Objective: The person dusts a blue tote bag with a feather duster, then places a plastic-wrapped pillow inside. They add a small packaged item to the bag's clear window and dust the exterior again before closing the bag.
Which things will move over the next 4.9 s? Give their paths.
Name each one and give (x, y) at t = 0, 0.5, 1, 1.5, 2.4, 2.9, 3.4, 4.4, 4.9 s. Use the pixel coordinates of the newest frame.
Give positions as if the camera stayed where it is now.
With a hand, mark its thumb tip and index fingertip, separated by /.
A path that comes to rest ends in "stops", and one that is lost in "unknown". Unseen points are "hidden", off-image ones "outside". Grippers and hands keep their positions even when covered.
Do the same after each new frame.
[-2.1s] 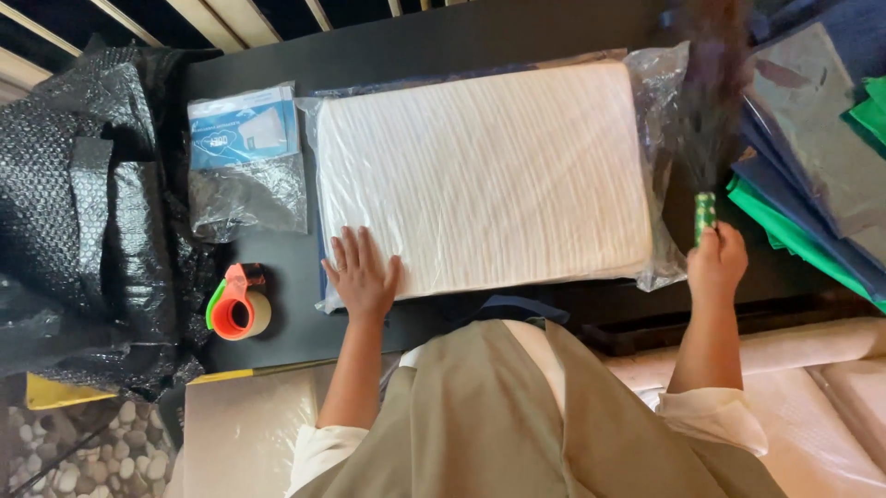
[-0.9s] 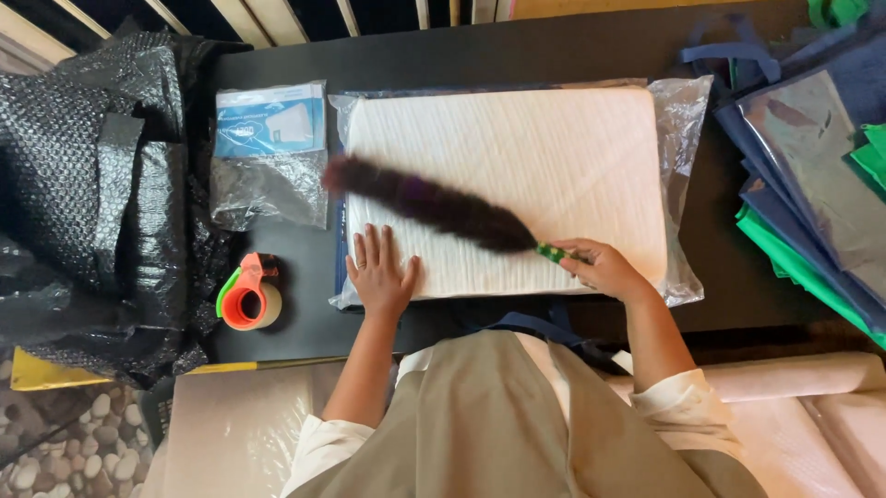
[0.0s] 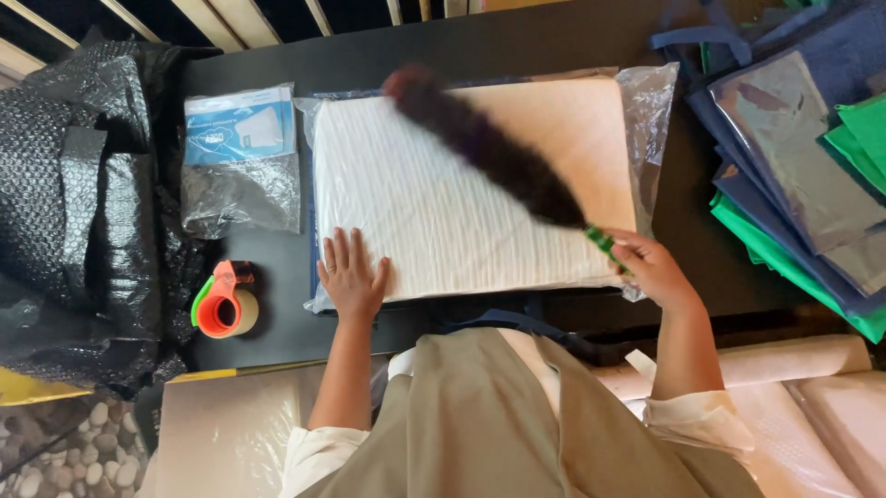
dark feather duster with green handle: (498, 156) (523, 146) (586, 140) (674, 124) (692, 166) (693, 225) stops
plastic-wrapped white pillow: (473, 191) (473, 191) (473, 191) (473, 191) (473, 191) (479, 183) (480, 222) (530, 276) (608, 286)
left hand: (385, 259)/(355, 231) (384, 259)/(353, 232) (381, 261)/(351, 237) (379, 258)/(350, 233) (377, 257)/(348, 231) (327, 257)/(317, 259) (301, 241)/(282, 217) (404, 321)/(396, 320) (443, 353)/(443, 337)
right hand: (614, 247)/(607, 232) (620, 235)/(615, 220) (682, 234)/(672, 220) (718, 252)/(713, 237) (701, 263)/(699, 253) (637, 254)/(626, 249) (624, 211)/(693, 158) (579, 336)/(593, 356) (620, 347)/(634, 341)

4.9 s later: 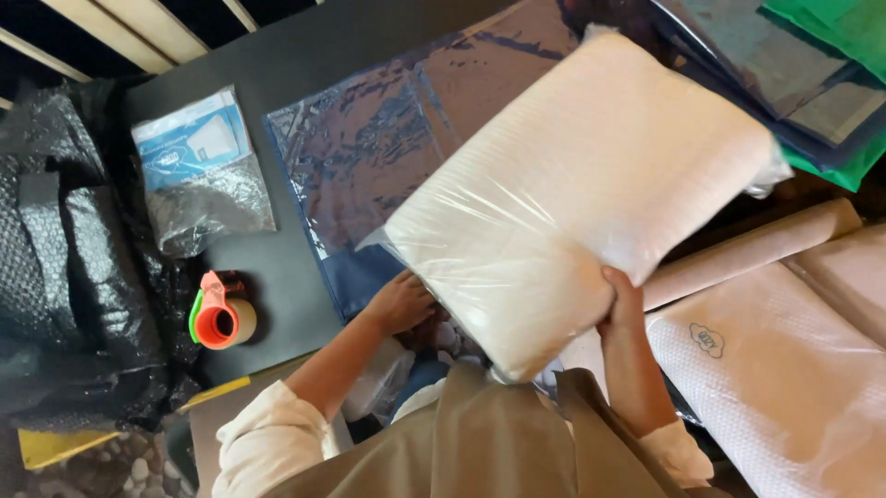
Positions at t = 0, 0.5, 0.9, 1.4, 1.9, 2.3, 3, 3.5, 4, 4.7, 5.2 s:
plastic-wrapped white pillow: (579, 201) (654, 232) (595, 270) (535, 264) (478, 220) (505, 153) (481, 134) (475, 132) (491, 121) (490, 118) (494, 150)
blue tote bag with clear window: (422, 145) (423, 118) (403, 95) (395, 88) (373, 80) (387, 86) (389, 76) (376, 72) (398, 78) (416, 83) (430, 75)
left hand: (441, 311)/(437, 296) (463, 215)/(471, 186) (448, 187)/(451, 159) (379, 67)/(430, 84) (331, 95)/(384, 150) (383, 181)/(377, 173) (367, 165)/(352, 160) (352, 195)/(349, 185) (397, 239)/(395, 226) (356, 214)/(347, 206) (333, 207)/(339, 208)
right hand: (606, 258)/(620, 252) (740, 382)/(685, 328) (668, 376)/(650, 348) (617, 345)/(600, 329) (557, 261)/(546, 247) (556, 201)/(598, 205) (395, 221)/(389, 220) (410, 212)/(397, 211) (397, 205)/(399, 203) (611, 46)/(618, 28) (607, 84)/(604, 86)

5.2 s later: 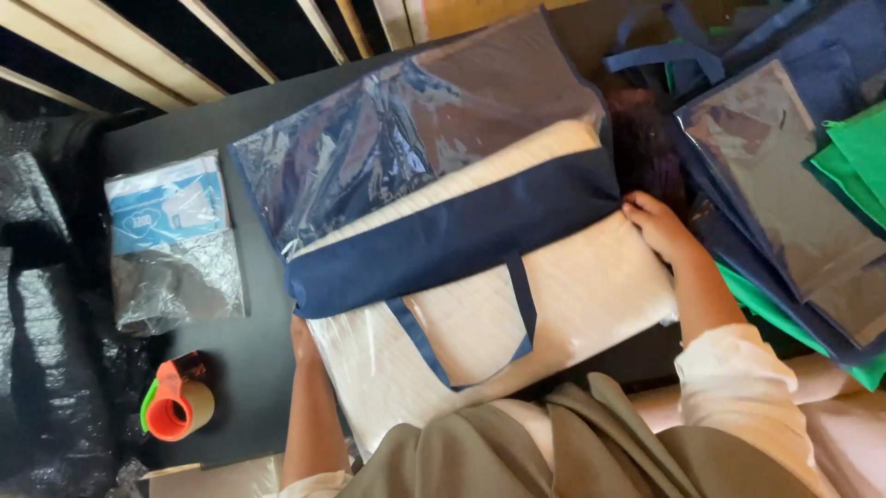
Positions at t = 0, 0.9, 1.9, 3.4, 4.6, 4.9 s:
plastic-wrapped white pillow: (485, 277) (475, 306) (466, 224) (472, 234) (447, 237) (447, 237)
blue tote bag with clear window: (429, 173) (476, 261) (464, 226) (479, 245) (456, 251) (456, 251)
blue and white Qozy product card: (168, 208) (168, 208) (168, 208) (168, 208) (168, 208) (195, 213)
clear plastic packet of blue cards: (174, 242) (174, 242) (174, 242) (174, 242) (174, 242) (205, 236)
left hand: (306, 305)/(316, 297) (288, 393)/(300, 387) (322, 365)/(294, 349) (305, 404)/(303, 388) (178, 264)/(192, 222) (220, 250)/(222, 241)
right hand: (623, 208)/(619, 206) (672, 379)/(680, 370) (625, 301)/(651, 297) (636, 347)/(669, 285) (400, 298)/(407, 292) (395, 302)/(406, 294)

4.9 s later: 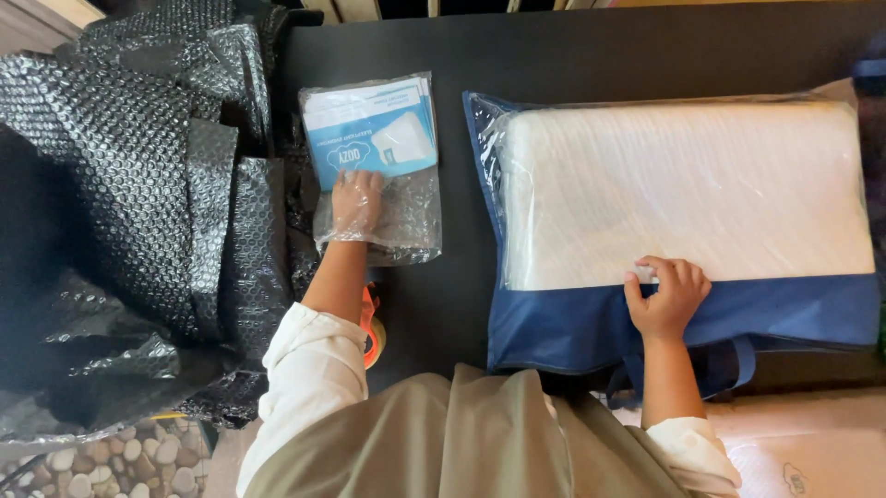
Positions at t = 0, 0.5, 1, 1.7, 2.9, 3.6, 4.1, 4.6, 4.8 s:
blue tote bag with clear window: (678, 232) (678, 232) (678, 232) (662, 256) (757, 288) (675, 235) (660, 254) (637, 256) (634, 255)
blue and white Qozy product card: (371, 141) (377, 225) (485, 362) (880, 441) (737, 230) (728, 230) stops
left hand: (377, 187)/(379, 178) (354, 244)/(357, 249) (485, 329)/(485, 335) (638, 375)/(649, 359) (718, 441)/(712, 454) (495, 348)/(481, 341) (477, 344)/(464, 336) (424, 336)/(413, 330) (421, 340)/(412, 336)
right hand: (629, 271)/(640, 265) (631, 272)/(641, 264) (613, 427)/(599, 336) (857, 458)/(866, 444) (677, 268)/(681, 241) (503, 390)/(507, 365) (512, 363)/(514, 361) (699, 362)/(700, 365) (716, 368)/(717, 359)

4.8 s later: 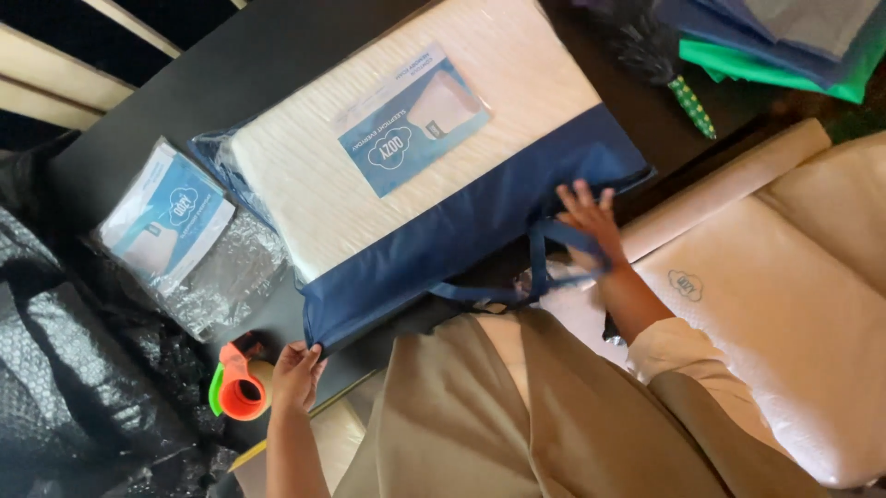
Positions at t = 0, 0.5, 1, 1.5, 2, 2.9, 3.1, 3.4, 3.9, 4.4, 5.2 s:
dark feather duster with green handle: (648, 48) (648, 48) (648, 48) (648, 48) outside (350, 313) (292, 162) (333, 302) (407, 279) (388, 295) (391, 97)
plastic-wrapped white pillow: (422, 149) (422, 149) (422, 149) (403, 176) stops
blue tote bag with clear window: (429, 173) (426, 158) (445, 148) (420, 188) (405, 187) (399, 210) stops
blue and white Qozy product card: (413, 122) (413, 122) (413, 122) (395, 162) stops
left hand: (316, 345)/(305, 347) (326, 330)/(316, 332) (361, 302)/(342, 299) (334, 363)/(317, 357) (364, 309)/(292, 306) (312, 288)/(321, 278) (364, 310)/(298, 298) (368, 308)/(334, 294) (361, 314)/(299, 299) (358, 315)/(295, 298) (363, 310)/(303, 296)
right hand: (558, 225)/(556, 217) (586, 131)/(596, 91) (552, 113)/(547, 86) (548, 158)/(556, 115) (649, 86)/(663, 68) (475, 198)/(463, 188) (437, 147)/(428, 131) (465, 204)/(455, 196) (569, 203)/(552, 195) (554, 215)/(538, 206) (561, 111)/(556, 99)

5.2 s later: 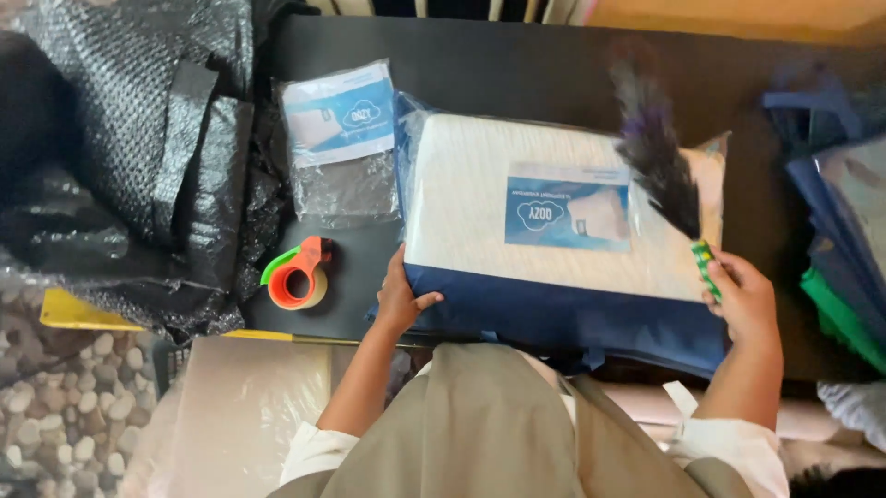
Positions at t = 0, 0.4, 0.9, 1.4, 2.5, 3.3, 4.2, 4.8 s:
dark feather duster with green handle: (660, 166) (704, 237) (693, 208) (693, 218) (783, 143) (772, 194) (517, 138) (435, 162)
blue tote bag with clear window: (565, 242) (565, 242) (565, 242) (565, 242) (574, 224) (542, 229) stops
left hand: (443, 292)/(403, 246) (448, 292)/(405, 246) (449, 288)/(408, 246) (446, 289)/(404, 246) (350, 185)/(364, 159) (421, 267)/(389, 235) (432, 317)/(399, 259) (435, 333)/(403, 260)
right hand: (710, 262)/(710, 250) (776, 333)/(763, 316) (781, 304)/(772, 292) (776, 305)/(771, 291) unknown

